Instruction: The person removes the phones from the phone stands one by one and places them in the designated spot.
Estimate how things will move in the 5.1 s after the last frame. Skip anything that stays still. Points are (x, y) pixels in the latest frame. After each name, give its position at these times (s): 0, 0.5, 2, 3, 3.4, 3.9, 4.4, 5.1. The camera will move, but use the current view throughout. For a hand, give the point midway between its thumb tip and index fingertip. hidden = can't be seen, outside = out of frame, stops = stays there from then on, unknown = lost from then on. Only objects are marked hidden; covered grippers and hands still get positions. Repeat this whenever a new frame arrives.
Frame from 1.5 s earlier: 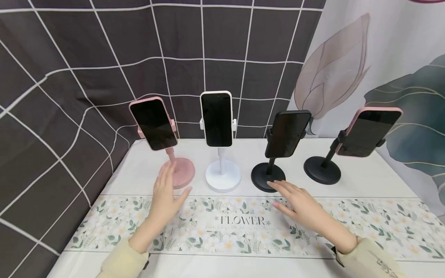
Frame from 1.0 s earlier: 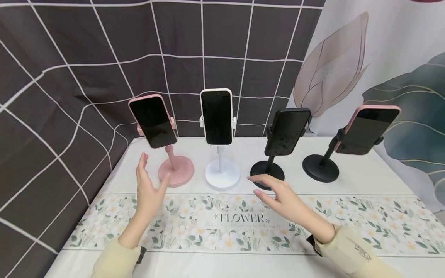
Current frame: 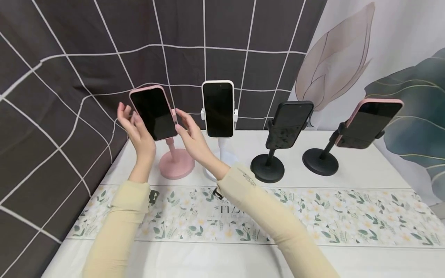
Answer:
phone in pink case: (153, 113) (154, 113) (173, 137) (250, 169) (251, 161) (247, 158) stops
pink phone stand: (171, 146) (171, 145) (192, 174) (243, 196) (244, 191) (242, 189) (243, 190) (241, 194)
left hand: (129, 107) (151, 103) (174, 132) (251, 165) (252, 153) (239, 154) (237, 165) (233, 165)
right hand: (178, 117) (171, 106) (197, 136) (269, 170) (271, 162) (280, 149) (239, 140) (225, 141)

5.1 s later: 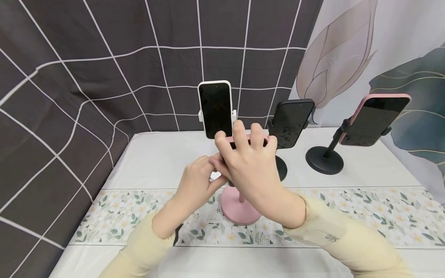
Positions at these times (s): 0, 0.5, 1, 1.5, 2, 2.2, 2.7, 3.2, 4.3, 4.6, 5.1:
phone in pink case: (248, 159) (245, 158) (245, 161) (246, 159) (246, 158) (247, 157) (250, 159) (249, 165) (250, 171) (255, 173) (259, 189)
left hand: (231, 168) (229, 168) (229, 171) (231, 170) (229, 170) (230, 170) (231, 171) (232, 172) (236, 172) (242, 165) (251, 164)
right hand: (222, 144) (232, 143) (233, 144) (226, 142) (227, 143) (231, 142) (237, 144) (243, 149) (242, 160) (244, 163) (261, 174)

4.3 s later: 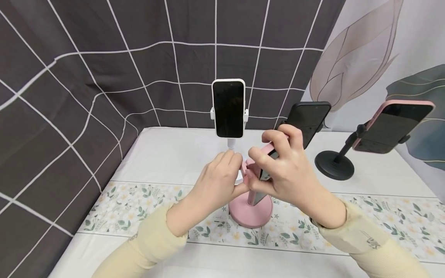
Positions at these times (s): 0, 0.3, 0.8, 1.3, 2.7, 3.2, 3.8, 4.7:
phone in pink case: (264, 171) (270, 174) (275, 191) (293, 198) (314, 219) (311, 221) stops
left hand: (248, 172) (254, 166) (263, 165) (273, 166) stops
right hand: (256, 161) (258, 163) (277, 176) (295, 180) (300, 191) (296, 193) stops

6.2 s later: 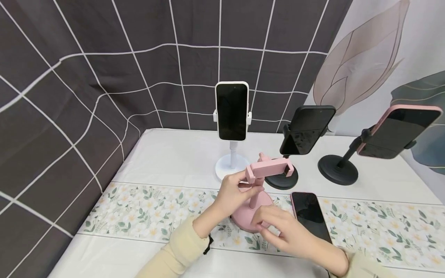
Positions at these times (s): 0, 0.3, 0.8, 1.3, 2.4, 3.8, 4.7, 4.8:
pink phone stand: (256, 192) (256, 192) (226, 186) (172, 158) (161, 147) stops
left hand: (265, 183) (263, 184) (228, 180) (171, 151) (158, 138) (181, 143) (231, 111) (231, 111)
right hand: (258, 228) (250, 238) (251, 240) (251, 244) (253, 243) (256, 158) (246, 112) (246, 112)

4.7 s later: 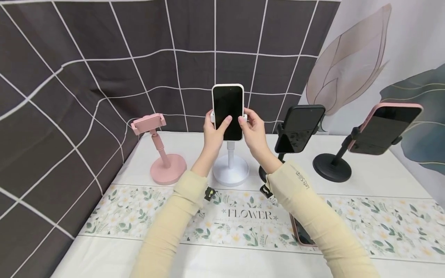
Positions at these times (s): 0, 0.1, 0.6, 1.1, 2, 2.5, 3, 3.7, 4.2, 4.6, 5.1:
phone in white case: (228, 113) (228, 112) (229, 114) (236, 125) (255, 157) (257, 160) (255, 154) (252, 152) stops
white phone stand: (230, 151) (230, 151) (230, 153) (234, 166) (250, 202) (251, 203) (249, 196) stops
left hand: (228, 112) (228, 112) (228, 114) (234, 126) (252, 156) (254, 160) (251, 155) (248, 153) (235, 155) (235, 155) (235, 161)
right hand: (241, 113) (242, 113) (242, 114) (250, 127) (273, 161) (274, 164) (271, 157) (268, 154) (270, 150) (229, 131) (231, 124)

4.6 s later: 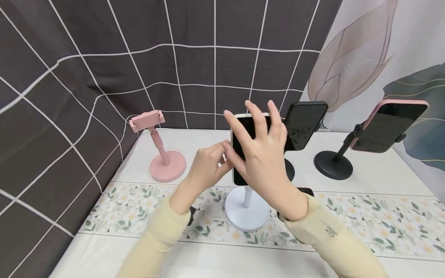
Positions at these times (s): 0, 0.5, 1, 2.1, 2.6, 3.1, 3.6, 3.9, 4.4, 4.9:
phone in white case: (251, 149) (251, 149) (252, 149) (255, 152) (254, 153) (254, 156) (254, 158) (253, 158) (258, 160) (269, 155)
white phone stand: (248, 195) (248, 195) (247, 194) (246, 197) (246, 197) (246, 198) (246, 199) (246, 199) (245, 191) (245, 185)
left hand: (235, 153) (235, 159) (238, 161) (238, 161) (235, 163) (236, 163) (237, 165) (237, 165) (237, 163) (244, 154)
right hand: (229, 129) (230, 122) (235, 125) (241, 129) (240, 132) (241, 134) (242, 136) (241, 137) (248, 135) (258, 129)

